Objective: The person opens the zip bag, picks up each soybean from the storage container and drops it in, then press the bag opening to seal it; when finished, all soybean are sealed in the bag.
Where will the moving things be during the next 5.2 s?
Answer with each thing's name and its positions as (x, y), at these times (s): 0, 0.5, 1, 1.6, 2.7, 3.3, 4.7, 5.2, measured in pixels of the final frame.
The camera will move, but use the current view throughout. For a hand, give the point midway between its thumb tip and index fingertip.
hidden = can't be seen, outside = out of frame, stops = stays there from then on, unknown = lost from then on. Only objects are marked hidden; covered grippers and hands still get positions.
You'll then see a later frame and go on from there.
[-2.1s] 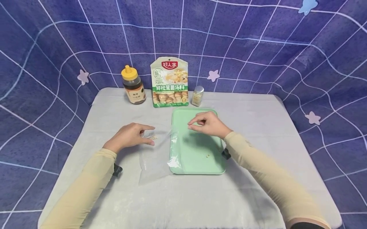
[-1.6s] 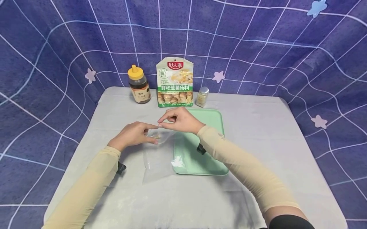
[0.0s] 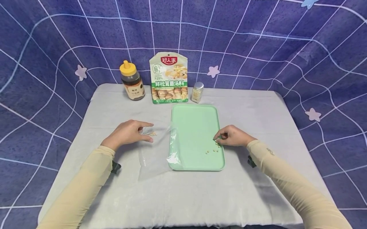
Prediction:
small yellow soybean: (214, 140) (193, 121) (156, 117) hidden hidden hidden hidden hidden
small yellow soybean: hidden hidden hidden hidden (215, 142) (209, 132) hidden hidden
right hand: (212, 141) (190, 122) (153, 117) (167, 115) (211, 144) (204, 133) (178, 117) (212, 137)

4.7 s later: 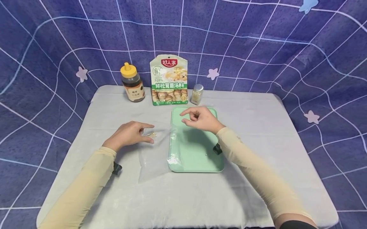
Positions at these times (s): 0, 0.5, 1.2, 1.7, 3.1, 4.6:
small yellow soybean: hidden (206, 155) (206, 155) (206, 155) hidden (196, 140)
right hand: (178, 118) (211, 139) (205, 154) (205, 154) (169, 129) (192, 141)

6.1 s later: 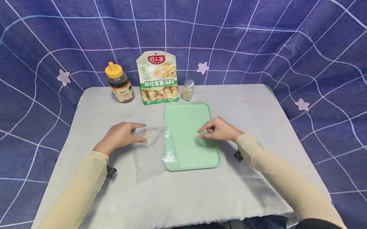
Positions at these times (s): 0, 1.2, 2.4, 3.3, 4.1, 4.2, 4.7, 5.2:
small yellow soybean: hidden hidden hidden (212, 148) (191, 125) (177, 118) (139, 110) hidden
right hand: (196, 135) (183, 131) (150, 111) (210, 149) (187, 127) (173, 120) (136, 110) (154, 108)

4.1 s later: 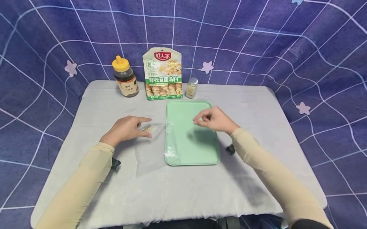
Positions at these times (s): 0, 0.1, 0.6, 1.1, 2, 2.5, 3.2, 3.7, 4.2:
small yellow soybean: (194, 122) (181, 114) (146, 103) hidden hidden hidden hidden hidden hidden
small yellow soybean: hidden hidden hidden hidden (213, 138) (214, 138) (161, 107) (147, 107) hidden
right hand: (190, 123) (178, 116) (143, 104) (160, 103) (210, 137) (210, 139) (159, 109) (144, 108) (173, 112)

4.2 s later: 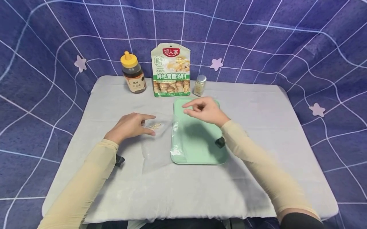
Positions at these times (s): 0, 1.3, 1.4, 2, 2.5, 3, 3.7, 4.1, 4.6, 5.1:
clear plastic zip bag: (159, 143) (160, 143) (161, 143) (160, 143) (160, 143) (160, 142) (159, 140) (159, 137) (159, 138) (164, 134)
small yellow soybean: hidden (220, 141) (215, 133) (157, 96) (155, 103) hidden hidden hidden hidden hidden
left hand: (151, 126) (151, 127) (151, 126) (151, 124) (151, 124) (151, 124) (140, 119) (134, 112) (134, 114) (137, 112)
right hand: (180, 111) (215, 141) (210, 134) (154, 97) (151, 103) (160, 104) (171, 110) (171, 104) (167, 106) (177, 105)

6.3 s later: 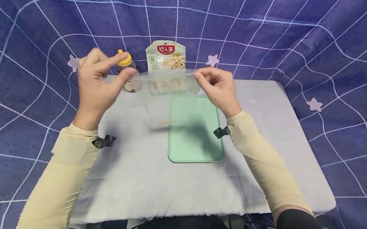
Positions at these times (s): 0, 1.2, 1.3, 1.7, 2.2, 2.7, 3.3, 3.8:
clear plastic zip bag: (167, 100) (176, 110) (176, 110) (177, 113) (180, 114) (183, 115) stops
left hand: (137, 66) (171, 92) (169, 94) (168, 99) (165, 104) (158, 101) (161, 100) (162, 100)
right hand: (190, 76) (184, 89) (186, 89) (183, 95) (190, 94) (197, 92) (199, 90) (197, 93)

